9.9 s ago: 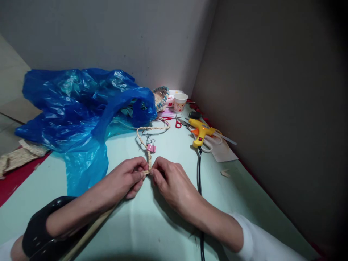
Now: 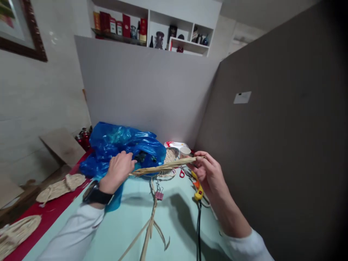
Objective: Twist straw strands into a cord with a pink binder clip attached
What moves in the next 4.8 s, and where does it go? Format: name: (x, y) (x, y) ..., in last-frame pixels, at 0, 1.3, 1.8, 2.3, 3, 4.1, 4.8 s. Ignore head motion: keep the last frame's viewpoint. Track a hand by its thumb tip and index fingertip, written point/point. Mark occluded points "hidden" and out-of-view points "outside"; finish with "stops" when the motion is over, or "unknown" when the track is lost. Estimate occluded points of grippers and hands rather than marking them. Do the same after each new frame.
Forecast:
wide dried straw husk: (163, 167) (167, 177) (164, 181) (164, 183) (159, 185) (172, 179) (166, 168)
woven straw sandal: (61, 187) (61, 187) (61, 187) (62, 182) (79, 164) (84, 164) (84, 164)
left hand: (135, 161)/(131, 158) (135, 157)/(133, 153) (135, 163)/(132, 157) (92, 176)/(87, 171) (100, 164)/(96, 160) (175, 183)/(174, 180) (169, 169)/(165, 172)
right hand: (196, 157)/(198, 156) (192, 156)/(193, 158) (189, 158)/(190, 158) (186, 158)/(188, 159) (182, 160)/(183, 162) (188, 156)/(188, 156) (167, 176)/(170, 176)

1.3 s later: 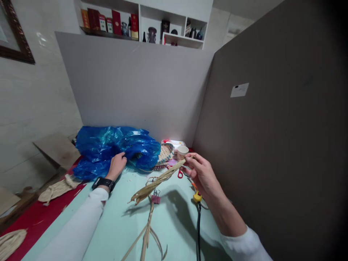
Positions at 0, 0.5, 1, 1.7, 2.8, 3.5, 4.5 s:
wide dried straw husk: (159, 181) (154, 187) (154, 190) (149, 191) (165, 185) (157, 172) (153, 169)
woven straw sandal: (59, 188) (59, 188) (48, 192) (67, 172) (72, 170) stops
left hand: (129, 160)/(127, 156) (128, 166)/(124, 160) (81, 183)/(76, 179) (90, 170)/(86, 165) (166, 189)/(166, 184) (160, 173)/(157, 176) (162, 180)/(162, 173)
right hand: (185, 157)/(187, 159) (181, 160)/(184, 159) (178, 160)/(181, 160) (174, 161)/(176, 163) (180, 157)/(181, 156) (157, 181)/(161, 181) (155, 181)/(160, 177)

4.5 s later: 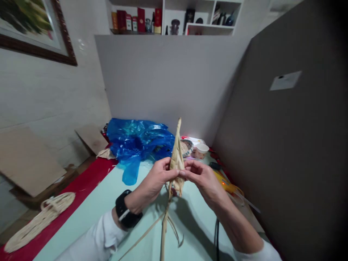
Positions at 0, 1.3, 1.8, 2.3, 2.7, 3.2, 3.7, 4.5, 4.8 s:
wide dried straw husk: (177, 159) (146, 139) (240, 205) (250, 217) (259, 227) (272, 242) stops
thin straw strip: hidden hidden (311, 151) (263, 170) (213, 194) (175, 220) outside outside outside
left hand: (185, 171)/(184, 165) (155, 149)/(156, 149) (249, 207)/(245, 203) unknown

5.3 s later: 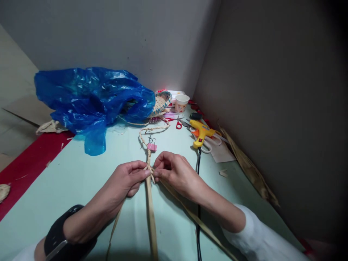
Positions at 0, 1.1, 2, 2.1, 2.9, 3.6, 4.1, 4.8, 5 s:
thin straw strip: (190, 215) hidden (164, 219) (166, 217) (164, 222) (162, 223) (192, 225) (223, 238) (222, 234)
left hand: (155, 171)/(151, 172) (155, 176)/(154, 172) (146, 171)/(148, 175) (145, 172)/(148, 174) (150, 174)/(149, 182) (145, 184)/(150, 186) (156, 171)/(155, 169) (156, 169)/(149, 176) (155, 173)/(149, 177)
right hand: (156, 173)/(154, 172) (157, 169)/(157, 173) (152, 170)/(154, 174) (149, 171)/(153, 175) (151, 169)/(151, 175) (147, 170)/(149, 173) (153, 165)/(154, 172) (158, 171)/(156, 176) (158, 171)/(157, 176)

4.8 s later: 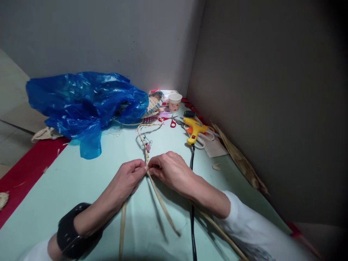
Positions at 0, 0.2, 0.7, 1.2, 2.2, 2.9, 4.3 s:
thin straw strip: (215, 227) (215, 224) (201, 243) hidden hidden hidden hidden
left hand: (151, 167)/(145, 175) (150, 171)/(145, 176) (148, 172)/(146, 176) (147, 170)/(145, 172) (146, 169)/(143, 163) (145, 172)/(144, 183) (150, 168)/(146, 179)
right hand: (153, 170)/(152, 174) (153, 169)/(153, 174) (150, 173)/(150, 174) (143, 189)/(142, 186) (147, 168)/(146, 180) (149, 168)/(144, 177) (151, 169)/(147, 175)

